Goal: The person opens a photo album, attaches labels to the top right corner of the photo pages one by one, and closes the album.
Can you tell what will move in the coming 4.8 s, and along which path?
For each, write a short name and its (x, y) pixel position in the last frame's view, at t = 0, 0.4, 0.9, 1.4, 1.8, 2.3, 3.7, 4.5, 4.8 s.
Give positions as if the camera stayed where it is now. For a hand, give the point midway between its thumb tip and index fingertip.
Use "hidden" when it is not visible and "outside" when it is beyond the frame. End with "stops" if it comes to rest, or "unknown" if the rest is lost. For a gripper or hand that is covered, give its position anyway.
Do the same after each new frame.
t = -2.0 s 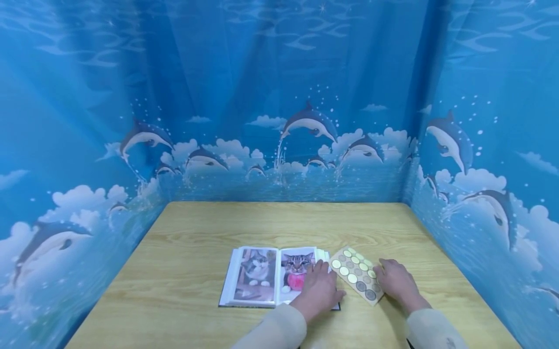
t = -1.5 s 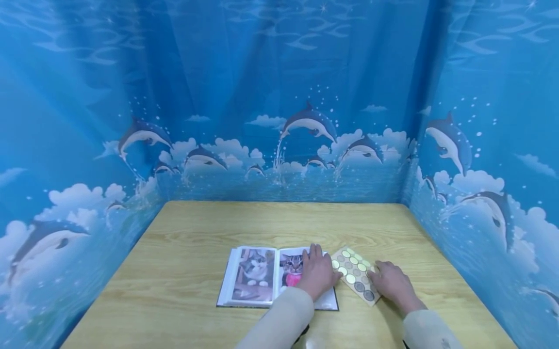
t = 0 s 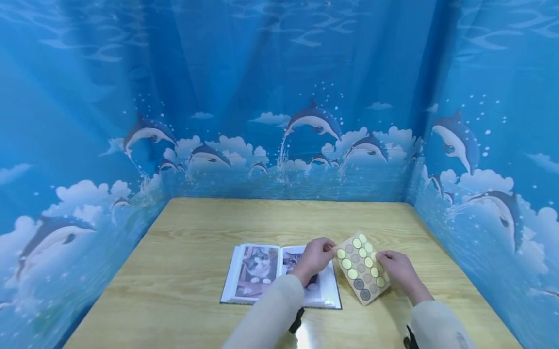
sheet of round gold stickers: (362, 268) (357, 253) (356, 253) (348, 257) (344, 254) (338, 246) stops
round gold sticker: (359, 284) (350, 265) (351, 266) (349, 266) (349, 262) hidden hidden hidden (348, 259)
left hand: (337, 250) (340, 253) (344, 264) (345, 264) (344, 260) stops
right hand: (378, 254) (379, 246) (376, 246) (373, 248) (357, 255) (345, 259) (345, 260) (348, 259) (351, 258)

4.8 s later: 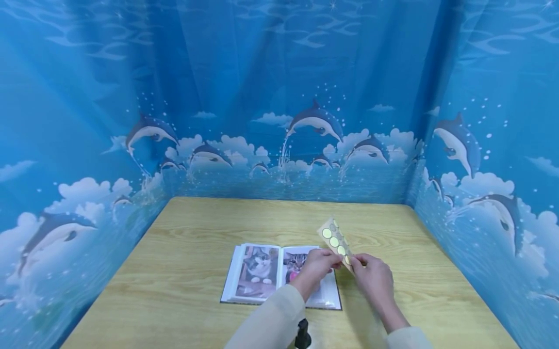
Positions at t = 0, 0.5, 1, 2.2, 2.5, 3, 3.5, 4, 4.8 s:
sheet of round gold stickers: (338, 245) (340, 249) (348, 260) (356, 264) (369, 265) stops
round gold sticker: (348, 260) (360, 256) (375, 252) (357, 254) (350, 253) (342, 253) (332, 253) (324, 249) (315, 248)
left hand: (343, 259) (342, 258) (349, 266) (337, 259) (325, 260) (306, 267) (304, 281) stops
right hand: (352, 259) (364, 256) (374, 251) (362, 255) (355, 254) (345, 253) (335, 253) (327, 250) (315, 249)

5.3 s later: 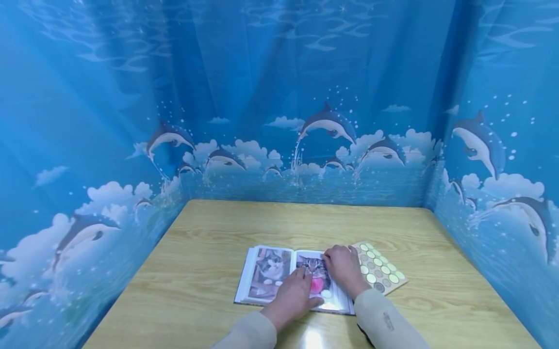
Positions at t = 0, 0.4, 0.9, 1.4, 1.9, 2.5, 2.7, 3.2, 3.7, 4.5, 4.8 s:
right hand: (323, 258) (321, 262) (320, 263) (320, 264) (320, 264) (316, 265) (316, 267) (317, 270) unknown

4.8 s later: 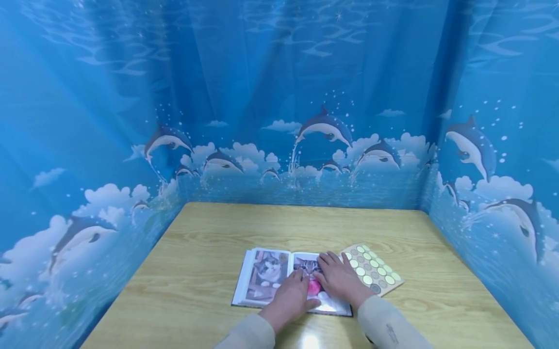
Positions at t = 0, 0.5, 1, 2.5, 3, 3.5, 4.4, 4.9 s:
round gold sticker: hidden hidden hidden (321, 260) (321, 260) (321, 257) (314, 247) hidden
left hand: (314, 289) (313, 289) (313, 289) (315, 292) (317, 293) (316, 293) (310, 283) (288, 277)
right hand: (314, 266) (315, 267) (318, 267) (338, 269) (335, 275) (334, 275) unknown

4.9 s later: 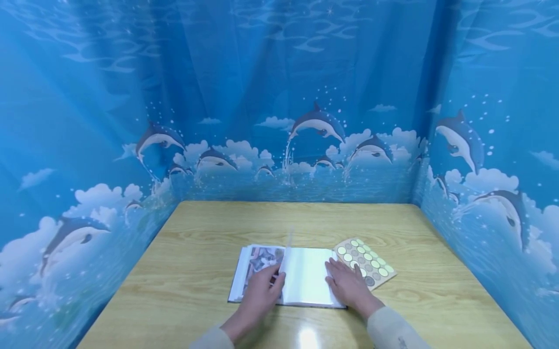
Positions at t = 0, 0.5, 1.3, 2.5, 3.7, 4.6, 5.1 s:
left hand: (284, 273) (258, 273) (242, 288) (249, 280) (301, 260) (344, 266) (351, 271)
right hand: (326, 272) (326, 272) (326, 272) (326, 269) (370, 253) (381, 255) (379, 256)

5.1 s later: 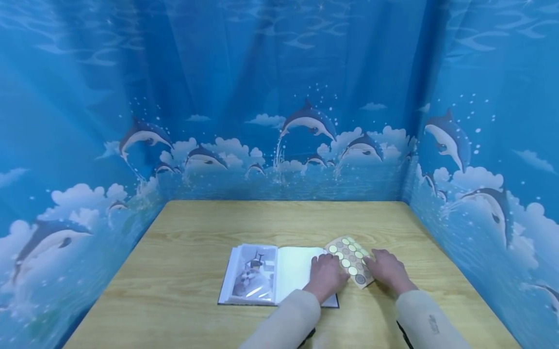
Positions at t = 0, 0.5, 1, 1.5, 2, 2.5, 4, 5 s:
sheet of round gold stickers: (353, 261) (352, 261) (350, 259) (348, 257) (344, 243) (331, 242) (321, 238) (318, 234)
left hand: (343, 269) (340, 275) (342, 269) (345, 261) (337, 246) (325, 244) (327, 250) (328, 250)
right hand: (369, 254) (369, 256) (365, 254) (362, 256) (353, 247) (344, 243) (336, 248) (331, 255)

